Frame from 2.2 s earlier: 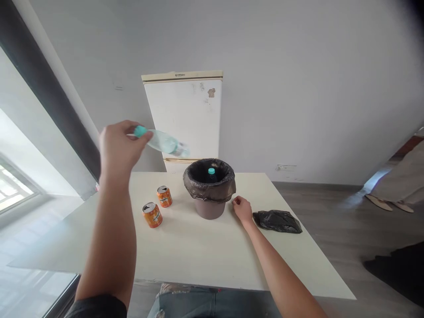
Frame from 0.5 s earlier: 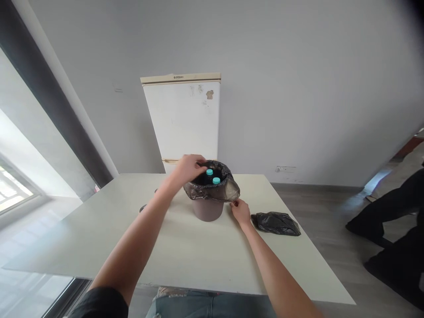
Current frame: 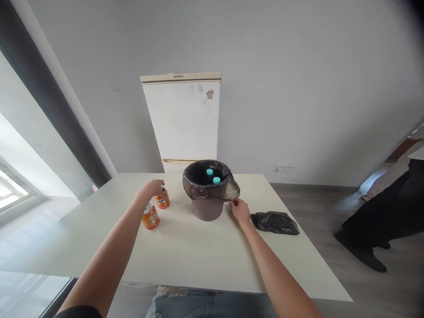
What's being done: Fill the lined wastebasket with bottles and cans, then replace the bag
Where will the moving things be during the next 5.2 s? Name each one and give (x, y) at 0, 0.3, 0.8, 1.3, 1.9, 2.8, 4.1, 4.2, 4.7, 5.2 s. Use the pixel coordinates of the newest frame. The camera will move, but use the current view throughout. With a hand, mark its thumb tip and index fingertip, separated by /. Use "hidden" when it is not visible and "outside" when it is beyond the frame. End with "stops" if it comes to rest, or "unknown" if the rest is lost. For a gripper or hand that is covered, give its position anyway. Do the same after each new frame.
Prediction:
orange soda can: (162, 199) (163, 181) (202, 174) (203, 180) hidden hidden hidden hidden hidden hidden
orange soda can: (150, 217) (150, 217) (150, 217) (150, 217) (150, 217) (150, 217) (199, 174) (200, 174) (202, 181) (204, 183)
left hand: (167, 196)/(165, 186) (163, 179)/(159, 172) (202, 171)/(202, 160) (201, 184)/(204, 178) (204, 184)/(206, 183) (159, 183)/(155, 182) (201, 171)/(197, 164) (203, 174)/(200, 168) (204, 181)/(203, 173) (188, 167)/(190, 165)

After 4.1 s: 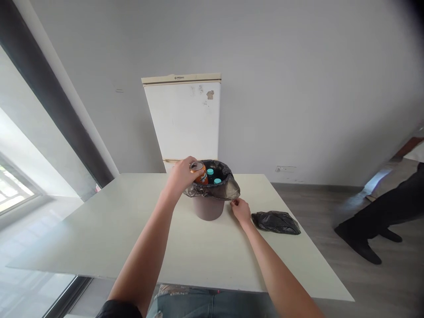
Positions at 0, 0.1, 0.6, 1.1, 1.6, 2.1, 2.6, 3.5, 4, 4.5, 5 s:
orange soda can: (199, 173) (200, 174) (203, 181) (205, 183) (205, 183) (205, 183) hidden hidden hidden hidden hidden
filled black trash bag: (212, 187) (212, 187) (212, 187) (210, 186) (209, 185) (206, 182) (206, 174) (209, 174) (207, 167) (210, 178) (209, 182)
left hand: (201, 170)/(198, 164) (203, 174)/(200, 167) (204, 180)/(204, 172) (189, 167)/(190, 165) (183, 198)/(179, 192) (170, 177)/(173, 178) (164, 150)/(167, 153) (177, 152)/(181, 159) (172, 134)/(176, 140) (214, 152)/(211, 155) (216, 161)/(217, 161)
right hand: (234, 202)/(232, 204) (234, 202)/(232, 204) (233, 203)/(232, 205) (234, 203)/(232, 205) (232, 201)/(232, 201) (236, 194)/(233, 193) (253, 162)/(251, 164) (247, 169)/(249, 167) (252, 138)/(251, 145) (221, 155)/(220, 152) (209, 168)/(222, 158)

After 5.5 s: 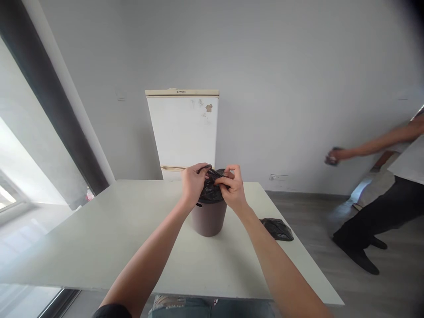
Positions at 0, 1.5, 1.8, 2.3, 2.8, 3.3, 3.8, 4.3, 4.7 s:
left hand: (208, 168)/(211, 167) (200, 157)/(202, 164) (214, 164)/(213, 169) (218, 171)/(214, 172) (212, 168)/(212, 171) (210, 165)/(210, 170) (211, 180)/(209, 184) (210, 173)/(210, 178) (197, 170)/(198, 173)
right hand: (222, 181)/(214, 185) (235, 169)/(239, 169) (224, 167)/(229, 169) (213, 172)/(211, 172) (215, 177)/(210, 182) (217, 180)/(214, 176) (213, 179)/(210, 180) (216, 178)/(214, 180) (224, 177)/(226, 181)

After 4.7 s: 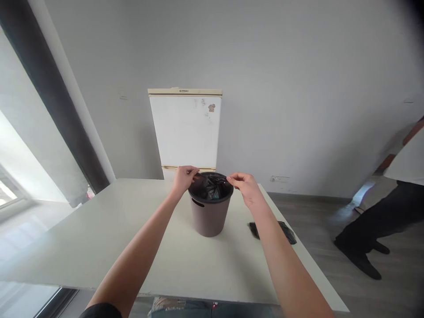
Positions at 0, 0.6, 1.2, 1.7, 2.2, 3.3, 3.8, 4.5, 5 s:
filled black trash bag: (211, 187) (212, 189) (211, 191) (212, 177) (262, 164) (252, 192) stops
empty black trash bag: (278, 231) (278, 231) (278, 231) (278, 231) (278, 231) (278, 231) (278, 231) (254, 223) (234, 223)
left hand: (199, 169)/(200, 172) (183, 179)/(187, 181) (207, 165)/(206, 162) (179, 195)/(178, 206) (180, 214)/(180, 219) (179, 213)/(180, 219) (179, 214)/(180, 220) (179, 214)/(180, 220) (180, 209)/(179, 217)
right hand: (227, 176)/(229, 181) (241, 189)/(243, 193) (208, 171)/(212, 175) (224, 129)/(225, 137) (306, 88)/(299, 99) (281, 179)/(284, 183) (270, 190)/(274, 193) (265, 236)/(260, 217) (245, 233)/(242, 224)

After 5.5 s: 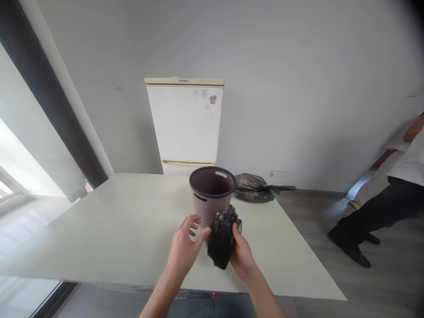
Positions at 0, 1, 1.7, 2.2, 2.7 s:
empty black trash bag: (223, 238) (186, 245) (211, 240) (228, 259) (216, 278)
left hand: (206, 227)/(203, 223) (152, 218)/(154, 224) (168, 220)/(163, 226) (195, 247)/(182, 256) (202, 239)/(203, 234)
right hand: (234, 222)/(220, 218) (242, 259)/(249, 254) (256, 233)/(267, 248) (271, 239)/(278, 245) (229, 256)/(224, 257)

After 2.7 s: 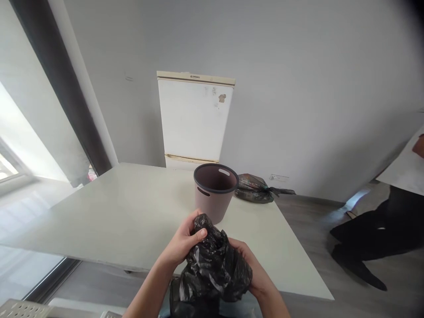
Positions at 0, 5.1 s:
empty black trash bag: (213, 266) (230, 218)
left hand: (205, 228)/(205, 224) (194, 205)/(194, 202)
right hand: (228, 246)/(222, 247) (211, 204)/(209, 201)

